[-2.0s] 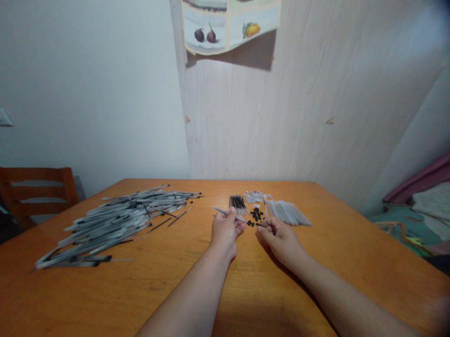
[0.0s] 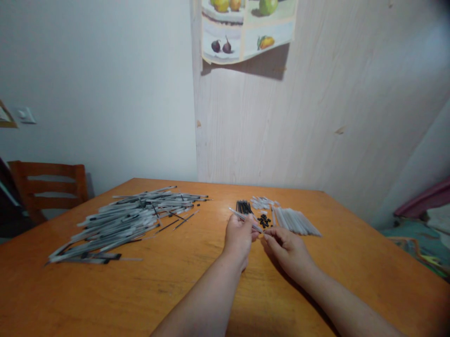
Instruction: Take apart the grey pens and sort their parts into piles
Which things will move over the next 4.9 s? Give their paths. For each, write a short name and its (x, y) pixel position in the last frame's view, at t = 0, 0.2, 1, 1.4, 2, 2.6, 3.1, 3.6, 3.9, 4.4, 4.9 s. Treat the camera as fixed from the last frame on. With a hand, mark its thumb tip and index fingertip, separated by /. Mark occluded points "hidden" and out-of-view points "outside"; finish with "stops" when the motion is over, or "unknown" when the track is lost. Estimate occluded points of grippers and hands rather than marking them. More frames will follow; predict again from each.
translucent grey pen barrel: (245, 220) (239, 218) (221, 214) (221, 213) (222, 212) (222, 212) (223, 212) (228, 214) (242, 213) (304, 210) (312, 220)
black ink refill: hidden (259, 233) (263, 224) (261, 217) (250, 207) (249, 207) (248, 207) hidden hidden hidden hidden
left hand: (252, 213)/(250, 218) (246, 211)/(244, 217) (224, 203)/(223, 213) (226, 203)/(226, 214) (228, 205)/(228, 214) (228, 206)/(229, 214) (225, 207)/(229, 214) unknown
right hand: (267, 237)/(262, 239) (268, 237)/(265, 241) (278, 236)/(277, 243) (271, 230)/(276, 240) (255, 215)/(259, 220) (253, 215)/(256, 219) (250, 215)/(254, 222) (246, 226)/(245, 230) (257, 228)/(258, 235) (314, 223)/(316, 230) (323, 232)/(324, 238)

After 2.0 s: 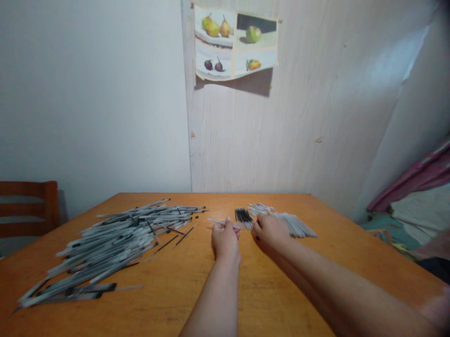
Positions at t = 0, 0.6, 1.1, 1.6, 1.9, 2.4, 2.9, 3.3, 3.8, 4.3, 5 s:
translucent grey pen barrel: (225, 223) (225, 223) (226, 222) (232, 224) (247, 222) (301, 213) (308, 222) stops
right hand: (256, 223)/(259, 227) (253, 223)/(257, 226) (252, 223)/(255, 230) (250, 235)/(249, 239) (261, 236)/(262, 242) (311, 225)/(312, 232) (318, 233)/(320, 238) (315, 233)/(317, 239) (313, 234)/(315, 239) stops

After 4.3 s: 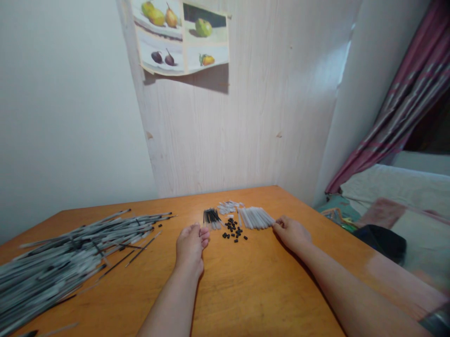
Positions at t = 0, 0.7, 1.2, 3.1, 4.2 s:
left hand: (199, 225)/(200, 228) (200, 225)/(200, 228) (198, 225)/(200, 227) (99, 262)/(102, 265) (31, 290)/(43, 279)
right hand: (276, 224)/(278, 229) (277, 222)/(277, 227) (262, 227)/(269, 237) (243, 249)/(252, 251) (197, 280)/(209, 288)

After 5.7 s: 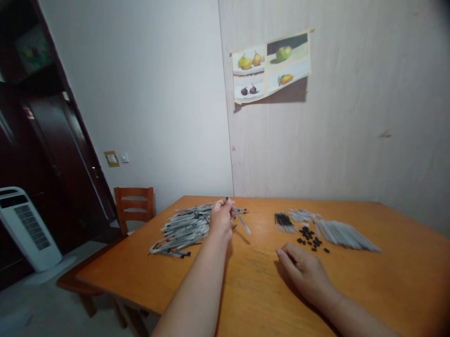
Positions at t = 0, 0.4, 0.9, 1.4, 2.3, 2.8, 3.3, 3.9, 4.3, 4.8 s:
translucent grey pen barrel: (237, 214) (267, 219) (274, 219) (277, 218) (277, 218) (276, 220) (254, 214) (262, 217) (264, 217) (266, 218)
clear pen cap: (247, 228) (285, 238) (288, 238) (286, 236) (286, 236) (285, 237) (280, 245) (312, 215) (312, 210) (297, 210)
small black pen end plug: (227, 198) (252, 203) (260, 201) (267, 200) (269, 201) (267, 202) (245, 201) (254, 202) (256, 201) (258, 201)
left hand: (233, 199)/(231, 201) (257, 204)/(254, 206) (272, 211)/(271, 211) (279, 215)/(281, 216) (278, 216)/(280, 219) (275, 217)/(278, 219) (256, 212)/(258, 214) (265, 216)/(266, 218) (268, 216)/(268, 218) (270, 216)/(269, 219)
right hand: (279, 253)/(287, 267) (292, 237)/(288, 248) (290, 235)/(289, 248) (289, 234)/(287, 247) (288, 234)/(286, 249) (285, 235)/(285, 248) (280, 246)/(281, 259) (311, 217)/(313, 222) (315, 212)/(316, 216) (298, 209)/(298, 210)

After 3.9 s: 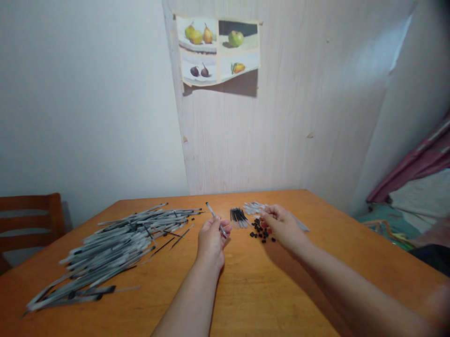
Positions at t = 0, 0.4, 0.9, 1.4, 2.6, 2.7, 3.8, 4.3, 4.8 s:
translucent grey pen barrel: (216, 219) (218, 219) (220, 220) (220, 221) (242, 226) (244, 227) (233, 222) stops
clear pen cap: (262, 211) (262, 204) (250, 205) (247, 207) hidden hidden hidden hidden hidden
small black pen end plug: (207, 203) (209, 203) (211, 202) (211, 203) hidden hidden (250, 232) stops
left hand: (219, 218)/(220, 220) (222, 217)/(222, 220) (223, 217)/(223, 221) (223, 217)/(223, 222) (248, 233)/(246, 230) (247, 231)/(244, 224) (241, 220)/(243, 226) stops
right hand: (261, 213)/(263, 217) (264, 206)/(265, 209) (251, 204)/(251, 204) (248, 205)/(249, 205) (256, 210)/(264, 225) (261, 210)/(267, 226) (252, 230)/(255, 241) (254, 228)/(250, 242) (248, 235)/(253, 240)

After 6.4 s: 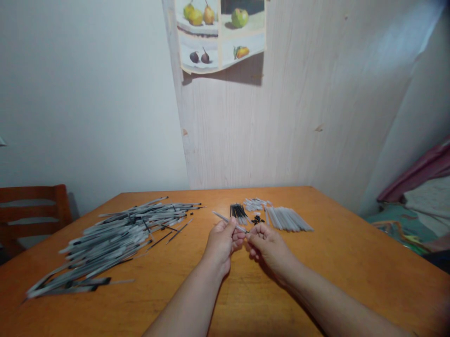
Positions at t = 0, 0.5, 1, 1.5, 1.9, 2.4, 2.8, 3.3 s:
translucent grey pen barrel: (229, 222) (226, 223) (220, 222) (220, 222) (220, 221) (225, 223) stops
small black pen end plug: (247, 232) (248, 233) (268, 219) (263, 227) (262, 227) hidden hidden hidden
left hand: (236, 218)/(236, 226) (229, 219)/(232, 224) (224, 217)/(226, 223) (224, 218)/(226, 223) (224, 218)/(226, 223) (228, 219)/(231, 226) stops
right hand: (246, 234)/(252, 239) (247, 237)/(253, 239) (268, 222)/(271, 227) (265, 229)/(267, 231) (266, 228)/(266, 231) (253, 232)/(252, 237) (250, 236)/(250, 239) (252, 238)/(253, 244)

